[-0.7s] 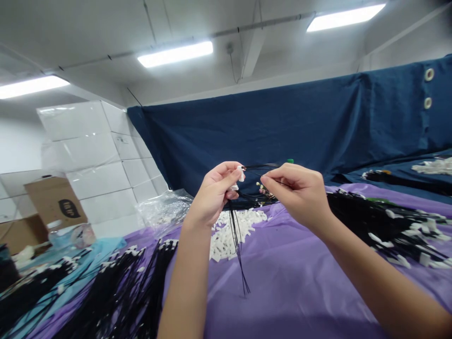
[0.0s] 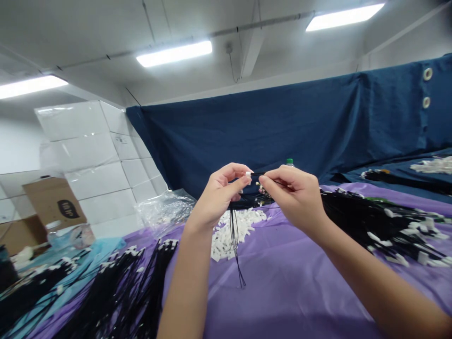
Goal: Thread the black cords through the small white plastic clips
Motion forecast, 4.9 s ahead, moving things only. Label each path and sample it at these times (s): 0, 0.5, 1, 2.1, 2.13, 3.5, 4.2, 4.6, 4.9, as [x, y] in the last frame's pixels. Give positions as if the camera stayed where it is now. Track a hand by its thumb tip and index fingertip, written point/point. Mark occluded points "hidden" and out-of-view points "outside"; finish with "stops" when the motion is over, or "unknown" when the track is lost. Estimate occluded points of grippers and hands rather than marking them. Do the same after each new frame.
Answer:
black cord bundle with white clips: [247, 194] [248, 194] [242, 186] [239, 200] [239, 200] [232, 200] [232, 202] [235, 206] [235, 208]
left hand: [253, 175]/[253, 175] [254, 173]/[253, 174] [229, 161]/[227, 165] [231, 167]/[230, 171] [230, 166]/[229, 170] [222, 165]/[223, 170] [230, 168]/[228, 175] [234, 170]/[234, 174] [235, 172]/[237, 175]
right hand: [264, 179]/[262, 187] [266, 177]/[264, 178] [237, 208]/[238, 205] [233, 220]/[241, 228] [233, 219]/[239, 227] [256, 217]/[251, 227] [292, 157]/[266, 155] [262, 191]/[258, 202] [261, 196]/[260, 209]

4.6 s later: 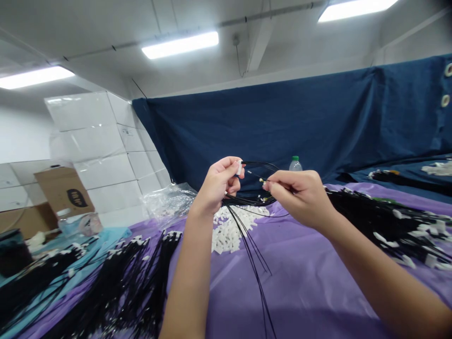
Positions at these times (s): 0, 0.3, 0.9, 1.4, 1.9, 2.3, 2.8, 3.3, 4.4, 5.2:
black cord bundle with white clips: [244, 198] [244, 200] [245, 203] [245, 204] [248, 206] [250, 207] [250, 207] [242, 194] [244, 193] [246, 196]
left hand: [244, 162]/[243, 167] [246, 164]/[247, 167] [248, 166]/[250, 170] [248, 166]/[249, 171] [254, 169]/[255, 175] [258, 173]/[258, 177] [259, 172]/[259, 177] [230, 159]/[230, 163] [237, 160]/[236, 166] [237, 162]/[236, 167]
right hand: [273, 184]/[268, 195] [271, 189]/[270, 202] [269, 188]/[269, 201] [268, 187]/[271, 194] [264, 186]/[271, 194] [266, 187]/[271, 197] [265, 186]/[272, 199] [247, 212]/[245, 215] [252, 190]/[244, 189] [310, 144]/[284, 143]

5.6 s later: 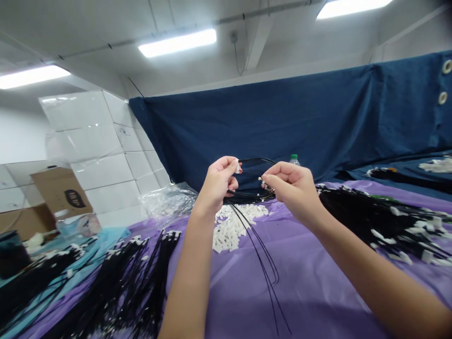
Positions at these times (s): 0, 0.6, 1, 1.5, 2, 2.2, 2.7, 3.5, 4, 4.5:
black cord bundle with white clips: [244, 196] [245, 196] [244, 196] [245, 197] [247, 200] [247, 201] [247, 200] [242, 188] stops
left hand: [241, 160]/[239, 167] [242, 160]/[241, 166] [242, 161]/[241, 164] [245, 161]/[244, 163] [249, 163]/[250, 166] [252, 165]/[253, 168] [253, 166]/[252, 168] [228, 156]/[230, 158] [230, 156]/[234, 158] [229, 159]/[237, 159]
right hand: [263, 176]/[267, 183] [268, 178]/[268, 184] [266, 182]/[266, 188] [267, 179]/[264, 184] [261, 178]/[258, 179] [261, 179]/[260, 185] [261, 182]/[259, 189] [246, 212]/[245, 214] [244, 218]/[242, 224] [243, 207]/[244, 213]

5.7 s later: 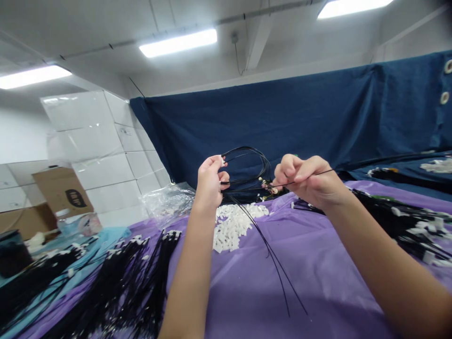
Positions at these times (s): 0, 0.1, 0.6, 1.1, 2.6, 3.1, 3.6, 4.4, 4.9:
black cord bundle with white clips: [242, 182] [242, 183] [246, 191] [246, 191] [245, 193] [246, 192] [246, 192] [249, 196] [249, 196]
left hand: [225, 157]/[224, 159] [227, 156]/[226, 159] [238, 154]/[239, 155] [236, 153]/[238, 154] [238, 155]/[238, 154] [238, 155]/[238, 155] [239, 155]/[239, 154] [252, 160]/[254, 161] [253, 161]/[255, 162]
right hand: [309, 184]/[300, 182] [327, 174]/[307, 182] [262, 181]/[271, 192] [260, 189]/[273, 198] [267, 177]/[272, 187] [260, 189]/[272, 199] [263, 179]/[274, 193] [260, 177]/[267, 191] [260, 179]/[267, 194]

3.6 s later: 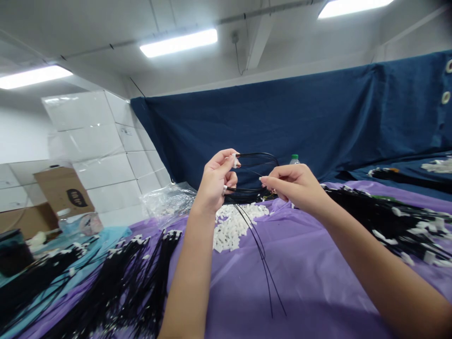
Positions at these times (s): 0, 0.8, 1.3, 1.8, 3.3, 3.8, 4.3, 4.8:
left hand: [237, 156]/[238, 154] [251, 161]/[253, 161] [252, 162]/[253, 163] [233, 156]/[232, 157] [234, 158]/[231, 160] [235, 159]/[233, 160] [240, 155]/[240, 157] [247, 157]/[248, 156]
right hand: [262, 180]/[272, 193] [259, 177]/[266, 191] [258, 179]/[266, 194] [265, 178]/[263, 176] [252, 184]/[245, 187] [325, 132]/[309, 138] [267, 171]/[266, 169] [262, 175]/[261, 176]

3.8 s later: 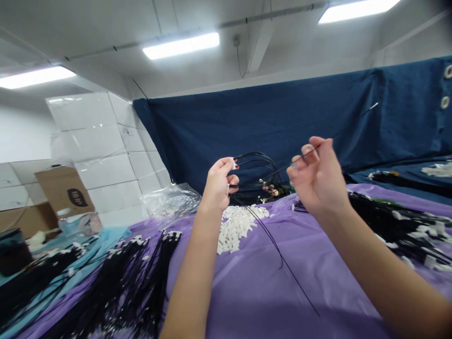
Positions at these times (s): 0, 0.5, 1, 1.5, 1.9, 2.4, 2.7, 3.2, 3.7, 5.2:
black cord bundle with white clips: [247, 189] [250, 192] [251, 195] [252, 197] [253, 198] [254, 197] [254, 198] [239, 181] [236, 174] [247, 192]
left hand: [237, 161]/[236, 162] [243, 157]/[242, 159] [250, 159]/[251, 158] [253, 161]/[255, 160] [253, 161]/[257, 161] [255, 161]/[259, 160] [256, 161]/[258, 161] [217, 153]/[217, 155] [214, 155]/[216, 157] [240, 157]/[241, 156]
right hand: [327, 136]/[311, 141] [270, 173]/[269, 171] [265, 177]/[263, 178] [267, 176]/[266, 181] [267, 176]/[267, 183] [266, 177]/[266, 184] [266, 178]/[267, 184] [266, 182]/[264, 187] [247, 214]/[238, 214] [259, 183]/[252, 192]

